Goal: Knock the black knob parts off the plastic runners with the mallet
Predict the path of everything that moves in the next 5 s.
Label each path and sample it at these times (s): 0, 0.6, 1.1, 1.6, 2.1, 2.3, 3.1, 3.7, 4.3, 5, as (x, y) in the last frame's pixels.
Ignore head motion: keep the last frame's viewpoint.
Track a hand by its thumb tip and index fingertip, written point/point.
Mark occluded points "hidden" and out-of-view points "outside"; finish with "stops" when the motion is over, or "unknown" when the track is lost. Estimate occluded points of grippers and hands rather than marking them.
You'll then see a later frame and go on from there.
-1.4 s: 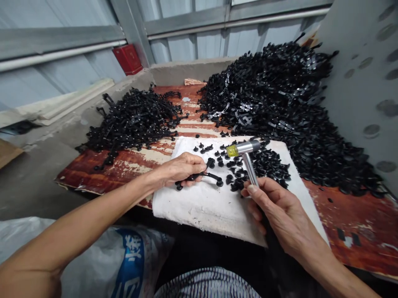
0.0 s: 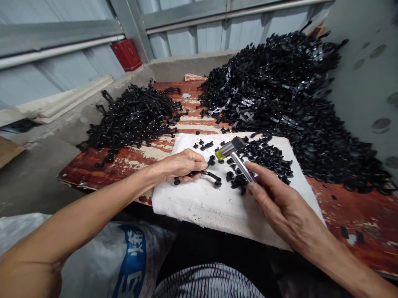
yellow-faced mallet with black grip: (252, 181) (250, 160) (252, 161) (309, 149) (321, 143) (313, 147) (325, 159) (322, 158) (339, 161) (312, 159)
black plastic runner with knobs: hidden hidden hidden hidden hidden hidden (264, 115) (287, 127) (221, 142) (179, 152)
right hand: (248, 182)/(239, 168) (252, 177)/(232, 151) (250, 180)/(232, 157) (308, 129)/(296, 125) (329, 128)/(302, 123) (320, 131)/(296, 126) (318, 130)/(319, 126) (318, 128)/(307, 130) (317, 139)/(315, 138) (298, 146)/(297, 143)

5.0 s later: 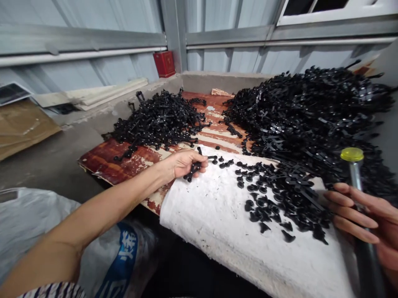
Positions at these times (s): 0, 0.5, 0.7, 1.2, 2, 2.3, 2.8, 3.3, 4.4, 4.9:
yellow-faced mallet with black grip: (361, 214) (360, 211) (359, 211) (359, 211) (301, 219) (254, 172) (248, 160) (249, 163) (283, 206) (283, 206)
black plastic runner with knobs: (198, 164) (197, 164) (197, 165) (197, 164) (197, 165) (197, 164) (196, 164) (197, 166) (212, 172) (213, 171)
left hand: (208, 160)/(205, 161) (208, 160)/(205, 161) (210, 161)/(206, 161) (208, 160)/(206, 161) (209, 163)/(205, 162) (208, 162)/(205, 162) (207, 161)/(205, 161) (208, 162)/(205, 161) (217, 167)/(216, 172) (218, 167)/(216, 173)
right hand: (343, 193)/(340, 189) (344, 193)/(342, 190) (342, 192)/(342, 190) (346, 188)/(339, 190) (293, 204)/(272, 186) (252, 176)/(236, 150) (248, 171)/(233, 145) (241, 175)/(226, 152) (278, 187)/(270, 167) (278, 189)/(270, 168)

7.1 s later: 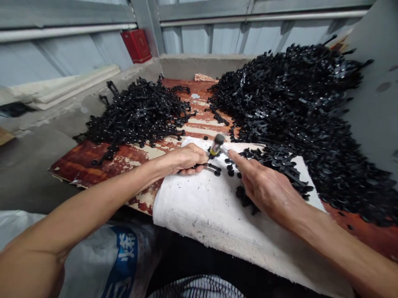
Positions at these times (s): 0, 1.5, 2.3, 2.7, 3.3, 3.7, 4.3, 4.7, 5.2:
yellow-faced mallet with black grip: (244, 167) (250, 189) (247, 190) (248, 188) (247, 188) (247, 187) (254, 183) (245, 152) (243, 153)
black plastic runner with knobs: (201, 165) (211, 169) (198, 155) (198, 154) (199, 153) (199, 153) (199, 154) stops
left hand: (207, 162)/(200, 167) (218, 165)/(216, 166) (202, 150)/(201, 154) stops
right hand: (246, 172)/(229, 150) (225, 175)/(233, 177) (230, 177)/(234, 186) (233, 177)/(236, 187) (233, 177)/(236, 186) (232, 177)/(235, 187) (239, 172)/(234, 174) (240, 158)/(225, 134) (240, 158)/(224, 134)

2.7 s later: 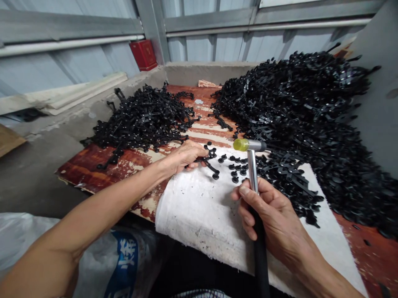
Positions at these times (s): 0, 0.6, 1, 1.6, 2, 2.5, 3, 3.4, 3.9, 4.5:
yellow-faced mallet with black grip: (256, 197) (255, 196) (254, 196) (262, 191) (252, 158) (249, 159) (248, 162) (252, 184) (259, 189) (282, 180)
black plastic runner with knobs: (203, 159) (203, 158) (204, 158) (204, 159) (204, 160) (204, 161) (204, 162) (219, 176) (209, 167) (211, 158)
left hand: (207, 154)/(207, 158) (207, 154)/(206, 157) (206, 154)/(205, 157) (208, 155)/(205, 158) (207, 156)/(205, 157) (207, 156)/(206, 158) (208, 156)/(206, 160) (220, 169)/(213, 170) (218, 162)/(216, 167) (216, 155)/(211, 156)
right hand: (239, 185)/(243, 194) (240, 184)/(242, 194) (239, 185)/(242, 195) (246, 179)/(241, 181) (246, 164)/(231, 139) (246, 164)/(230, 139) (243, 161)/(230, 143) (229, 167)/(238, 174) (242, 168)/(245, 176) (268, 160)/(274, 165)

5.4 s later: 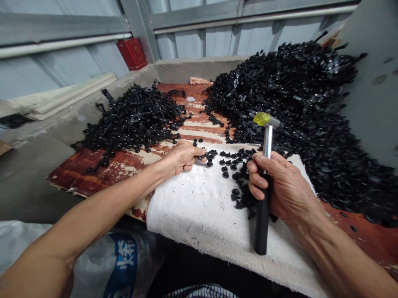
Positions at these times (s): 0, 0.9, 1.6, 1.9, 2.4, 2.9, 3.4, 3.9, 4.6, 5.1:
yellow-faced mallet with black grip: (266, 174) (248, 177) (243, 169) (246, 165) (293, 164) (357, 162) (339, 174) (340, 171) (341, 190) (321, 190)
black plastic runner with knobs: (201, 155) (199, 154) (198, 155) (198, 157) (168, 104) hidden hidden hidden hidden hidden
black plastic runner with knobs: hidden hidden hidden hidden hidden hidden (280, 158) (280, 150) (289, 169) (264, 177)
left hand: (205, 152)/(197, 152) (205, 152)/(200, 152) (204, 154)/(201, 153) (203, 155)/(200, 156) (169, 99)/(164, 101) (215, 140)/(214, 137) (273, 162)/(272, 161) (272, 145)/(279, 138) (301, 165)/(290, 162) (283, 171)/(265, 169)
right hand: (251, 155)/(259, 159) (238, 173)/(227, 151) (245, 172)/(227, 146) (245, 174)/(227, 151) (289, 146)/(282, 127) (370, 136)/(358, 128) (329, 147)/(329, 139) (331, 145)/(322, 144) (313, 169)/(309, 163) (301, 174)/(295, 172)

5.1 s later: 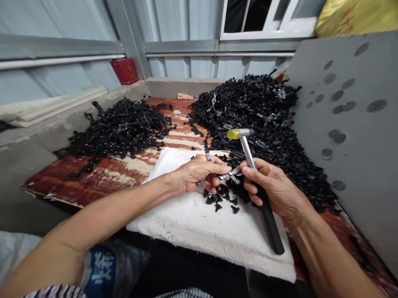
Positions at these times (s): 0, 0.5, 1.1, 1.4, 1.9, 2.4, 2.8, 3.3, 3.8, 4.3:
yellow-faced mallet with black grip: (256, 180) (256, 180) (254, 177) (253, 177) (253, 177) (253, 177) (229, 176) (216, 164) (215, 163) (238, 170)
black plastic runner with knobs: (223, 175) (177, 167) (179, 158) (179, 158) (180, 157) (180, 158) (181, 157) (180, 157) (181, 158) (182, 160)
left hand: (235, 170)/(225, 169) (189, 164)/(184, 167) (187, 155)/(186, 155) (187, 156)/(185, 156) (187, 157)/(185, 156) (187, 156)/(184, 155) (187, 155)/(185, 155) (189, 157)/(182, 154) (188, 158)/(185, 156) (190, 157)/(190, 156)
right hand: (240, 169)/(244, 170) (242, 166)/(245, 169) (240, 167)/(243, 168) (241, 167)/(245, 169) (240, 166)/(244, 168) (240, 165)/(242, 167) (218, 174)/(213, 158) (218, 170)/(203, 151) (216, 170)/(203, 151) (229, 157)/(231, 145)

